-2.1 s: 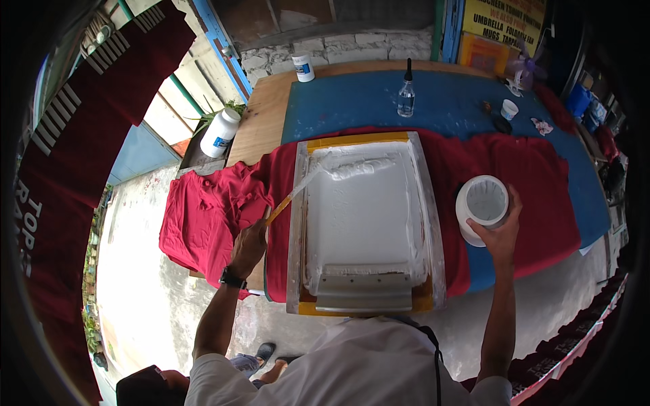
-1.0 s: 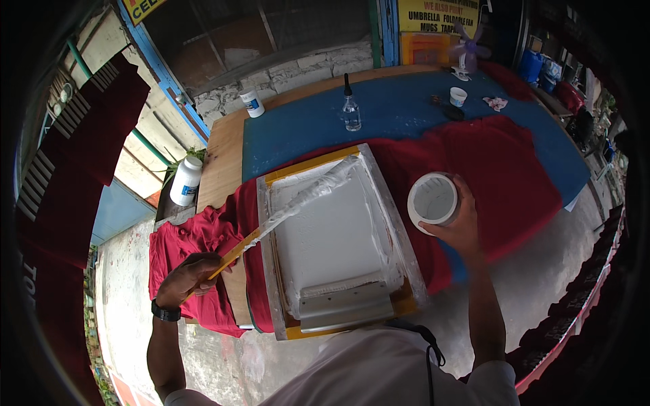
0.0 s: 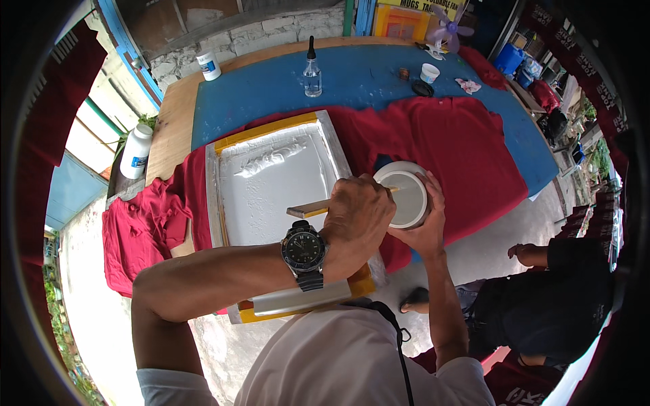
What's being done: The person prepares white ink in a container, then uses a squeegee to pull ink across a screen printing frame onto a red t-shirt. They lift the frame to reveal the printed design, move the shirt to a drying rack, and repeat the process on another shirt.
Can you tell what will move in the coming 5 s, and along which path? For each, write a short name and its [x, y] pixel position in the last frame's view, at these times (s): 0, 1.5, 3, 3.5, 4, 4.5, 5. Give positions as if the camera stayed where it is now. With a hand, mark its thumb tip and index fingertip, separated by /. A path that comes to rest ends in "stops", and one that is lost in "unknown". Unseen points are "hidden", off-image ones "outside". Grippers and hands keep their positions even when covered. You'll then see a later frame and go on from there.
yellow ruler coated with white ink: [343, 202] [353, 183] [354, 153] [365, 148] [364, 144] [366, 147] [372, 167]
left hand: [362, 216]/[362, 207] [364, 193]/[372, 183] [361, 162]/[360, 163] [372, 157]/[372, 158] [370, 154]/[372, 155] [376, 156]/[376, 157] [385, 177]/[379, 178]
right hand: [384, 221]/[425, 179] [377, 218]/[411, 172] [371, 208]/[404, 160] [372, 204]/[407, 159] [373, 201]/[409, 157] [374, 201]/[411, 157] [379, 207]/[413, 162]

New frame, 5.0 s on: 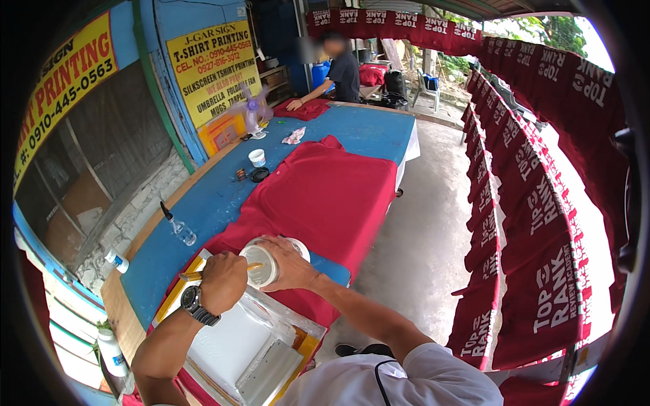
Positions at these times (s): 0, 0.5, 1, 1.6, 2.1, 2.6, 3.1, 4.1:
yellow ruler coated with white ink: [225, 271] [228, 271] [227, 272] [226, 271] [225, 271] [226, 273] [238, 280] [231, 283]
left hand: [237, 271]/[236, 274] [243, 274]/[242, 277] [242, 273]/[240, 276] [238, 271]/[236, 275] [237, 271]/[236, 274] [242, 275]/[243, 273] [246, 288]/[243, 283] [242, 292]/[241, 286]

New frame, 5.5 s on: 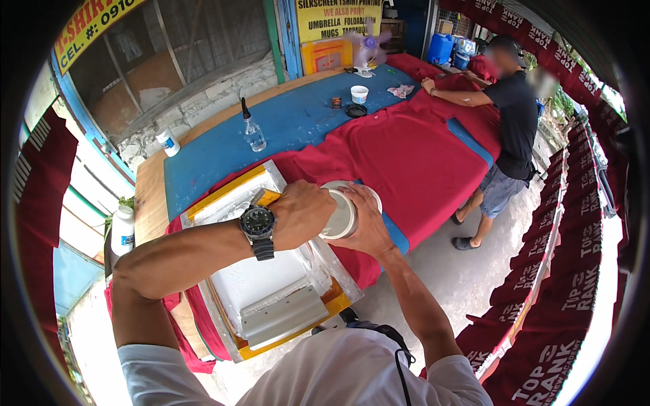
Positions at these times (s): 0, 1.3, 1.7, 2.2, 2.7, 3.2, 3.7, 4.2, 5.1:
white plastic ink jar: [346, 210] [340, 198] [346, 196] [346, 197] [344, 197] [342, 196] [344, 196] [339, 199] [336, 206]
yellow ruler coated with white ink: [295, 206] [276, 208] [244, 220] [210, 242] [224, 245] [221, 238] [219, 237] [204, 253] [276, 218]
left hand: [313, 220]/[310, 219] [227, 213]/[230, 223] [180, 248]/[184, 238] [190, 270]/[193, 270] [215, 263]/[215, 260] [207, 261]/[207, 255] [201, 264]/[201, 260] [183, 283]/[193, 290] [285, 226]/[287, 219]
right hand: [328, 238]/[340, 191] [332, 217]/[352, 170] [339, 212]/[364, 163] [340, 211]/[363, 161] [339, 211]/[363, 162] [336, 215]/[361, 164] [338, 212]/[363, 162] [334, 218]/[355, 168] [321, 231]/[335, 184]

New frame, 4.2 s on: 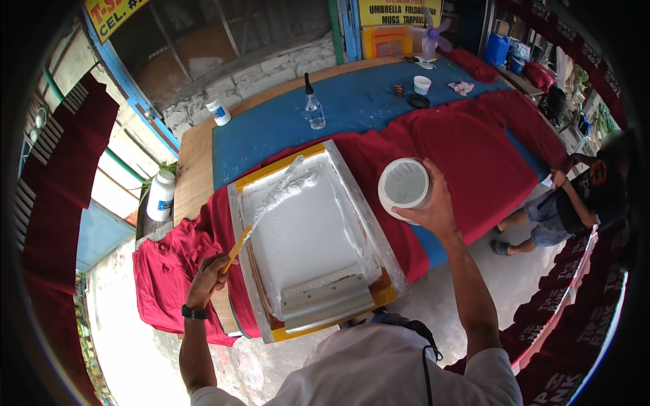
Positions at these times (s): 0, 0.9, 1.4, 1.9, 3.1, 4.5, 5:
yellow ruler coated with white ink: [252, 227] [344, 201] [352, 192] [365, 196] [314, 198] [238, 243] [232, 238]
left hand: [224, 256]/[234, 265] [352, 211]/[355, 204] [367, 204]/[359, 206] [356, 190]/[345, 201] [249, 213]/[243, 230] [225, 268]/[224, 267] [217, 266]/[217, 262]
right hand: [397, 209]/[425, 161] [383, 221]/[406, 174] [384, 222]/[405, 175] [384, 222]/[408, 175] [398, 204]/[430, 158] [404, 202]/[433, 155] [403, 202]/[432, 155]

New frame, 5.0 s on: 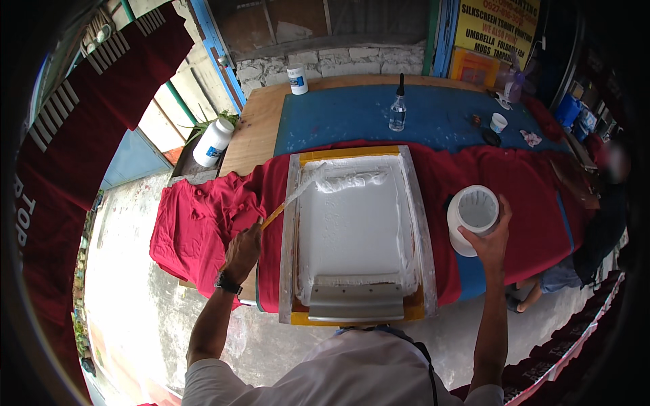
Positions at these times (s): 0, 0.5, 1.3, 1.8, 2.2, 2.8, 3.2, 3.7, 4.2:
white plastic ink jar: [472, 218] [471, 218] [466, 217] [470, 216] [478, 205] [461, 118] [435, 108] stops
yellow ruler coated with white ink: [281, 208] [273, 208] [407, 185] [458, 178] [526, 143] [451, 65] [421, 64] stops
left hand: [258, 231]/[258, 226] [247, 233]/[248, 233] [345, 168]/[337, 175] [456, 185]/[443, 185] [519, 183]/[510, 170] [457, 235]/[449, 236] [457, 239]/[451, 242] stops
right hand: [463, 230]/[501, 195] [461, 230]/[499, 195] [452, 228]/[490, 193] [459, 230]/[497, 190] [483, 210]/[503, 171] [464, 108]/[476, 85] [431, 97]/[446, 77] [463, 123]/[474, 106] [477, 143]/[490, 128]

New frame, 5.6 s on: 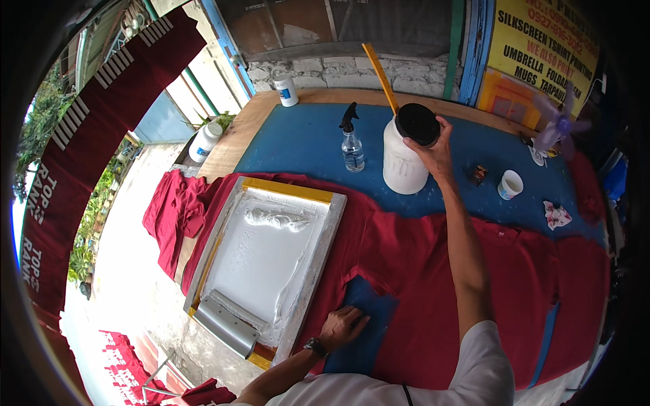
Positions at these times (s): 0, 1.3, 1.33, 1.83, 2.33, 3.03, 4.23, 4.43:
left hand: [368, 319]/[360, 318] [236, 392]/[242, 393] [222, 391]/[229, 393] [154, 339]/[158, 340] [237, 369]/[242, 371] [189, 343]/[196, 346] [119, 378]/[117, 383] [125, 383]/[123, 386]
right hand: [404, 140]/[436, 117] [247, 336]/[258, 306] [235, 332]/[243, 306] [164, 318]/[167, 306] [154, 297]/[156, 289] [159, 278]/[165, 272] [115, 295]/[118, 290] [114, 297]/[117, 292]

